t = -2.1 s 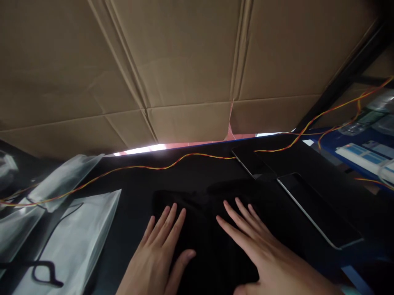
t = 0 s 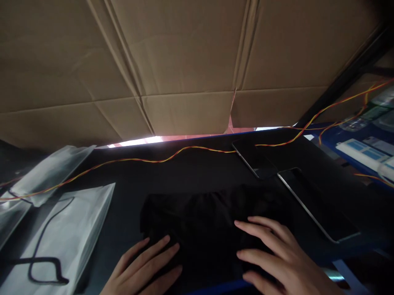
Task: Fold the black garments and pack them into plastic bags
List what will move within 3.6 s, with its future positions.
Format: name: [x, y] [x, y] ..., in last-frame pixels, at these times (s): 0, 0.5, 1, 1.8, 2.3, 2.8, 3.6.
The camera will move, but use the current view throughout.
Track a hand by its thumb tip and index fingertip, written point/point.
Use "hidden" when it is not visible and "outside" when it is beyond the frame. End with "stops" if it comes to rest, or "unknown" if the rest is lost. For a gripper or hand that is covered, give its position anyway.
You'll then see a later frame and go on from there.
black garment: [208, 238] [208, 237] [205, 236] [217, 232] [210, 232] [199, 238] [203, 236]
right hand: [248, 270]/[241, 258] [246, 232]/[235, 218] [240, 233]/[231, 229] [275, 209]/[279, 193] [255, 219]/[253, 216] [234, 222]/[222, 204] [245, 216]/[245, 216]

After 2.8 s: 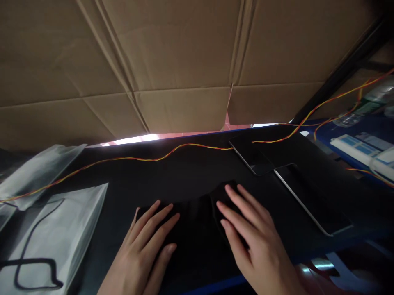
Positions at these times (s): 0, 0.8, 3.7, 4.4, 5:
black garment: [197, 236] [200, 234] [212, 245] [204, 239] [199, 222]
frosted plastic zip bag: [60, 237] [60, 237] [145, 233] [154, 236] [160, 236]
left hand: [170, 241]/[181, 213] [167, 249]/[178, 220] [142, 239]/[143, 245] [174, 240]/[180, 245] [171, 260]/[175, 213]
right hand: [232, 219]/[220, 202] [244, 213]/[243, 214] [207, 291]/[199, 246] [197, 269]/[182, 242] outside/[170, 277]

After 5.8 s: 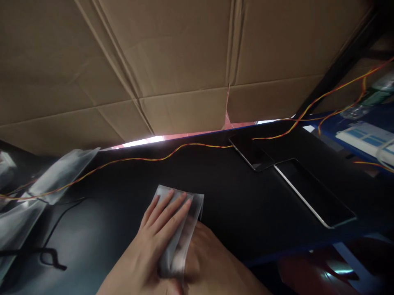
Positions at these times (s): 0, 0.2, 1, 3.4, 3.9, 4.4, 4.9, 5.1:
frosted plastic zip bag: [172, 238] [167, 235] [169, 239] [175, 226] [131, 224] [85, 222] stops
left hand: outside/[186, 207] outside/[179, 205] [174, 280]/[173, 220] unknown
right hand: [150, 266]/[131, 238] [135, 256]/[138, 208] [210, 224]/[200, 211] [225, 205]/[220, 213] [229, 213]/[219, 198] [224, 214]/[214, 205] [208, 219]/[204, 191] [207, 219]/[204, 192]

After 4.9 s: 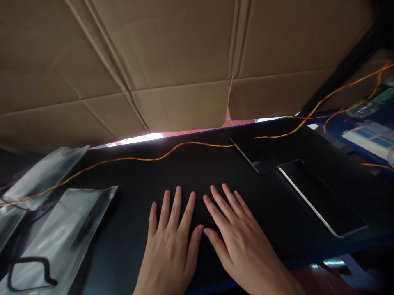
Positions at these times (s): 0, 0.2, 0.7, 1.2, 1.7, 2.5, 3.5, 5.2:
black garment: hidden hidden hidden hidden hidden hidden [204, 250] [222, 228]
frosted plastic zip bag: [62, 239] [62, 239] [95, 244] [130, 249] [165, 254] [166, 283] [161, 272] [54, 241]
right hand: [207, 228]/[203, 197] [206, 228]/[202, 198] [208, 228]/[203, 198] [208, 227]/[203, 199] [210, 206]/[208, 212] [201, 224]/[201, 236] [220, 272]/[205, 274] [250, 222]/[246, 206]

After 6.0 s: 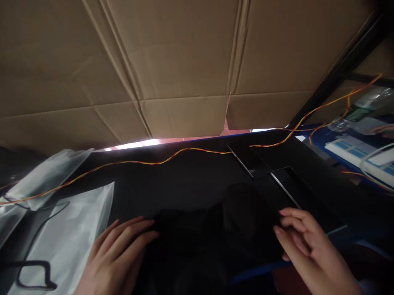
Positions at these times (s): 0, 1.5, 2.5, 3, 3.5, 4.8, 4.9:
black garment: [212, 238] [201, 231] [201, 230] [200, 224] [196, 215] [197, 234] [198, 233]
right hand: [276, 225]/[277, 213] [229, 206]/[219, 198] [227, 212]/[219, 185] [217, 199]/[212, 179] [213, 189]/[210, 170] [240, 242]/[228, 240] [239, 230]/[232, 227]

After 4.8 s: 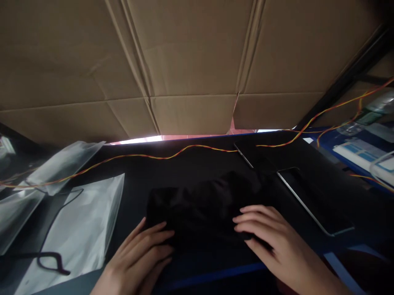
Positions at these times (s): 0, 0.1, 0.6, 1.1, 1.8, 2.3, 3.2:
black garment: [203, 225] [205, 224] [203, 225] [205, 222] [215, 221] [219, 220] [209, 220]
left hand: [160, 260]/[174, 247] [149, 257]/[163, 242] [153, 245]/[164, 225] [181, 217]/[190, 195] [165, 228]/[174, 197] [171, 239]/[184, 212] [168, 242]/[178, 206]
right hand: [246, 236]/[234, 232] [245, 224]/[238, 221] [237, 219]/[235, 220] [230, 210]/[218, 200] [277, 205]/[285, 196] [259, 196]/[259, 188] [255, 194]/[257, 194]

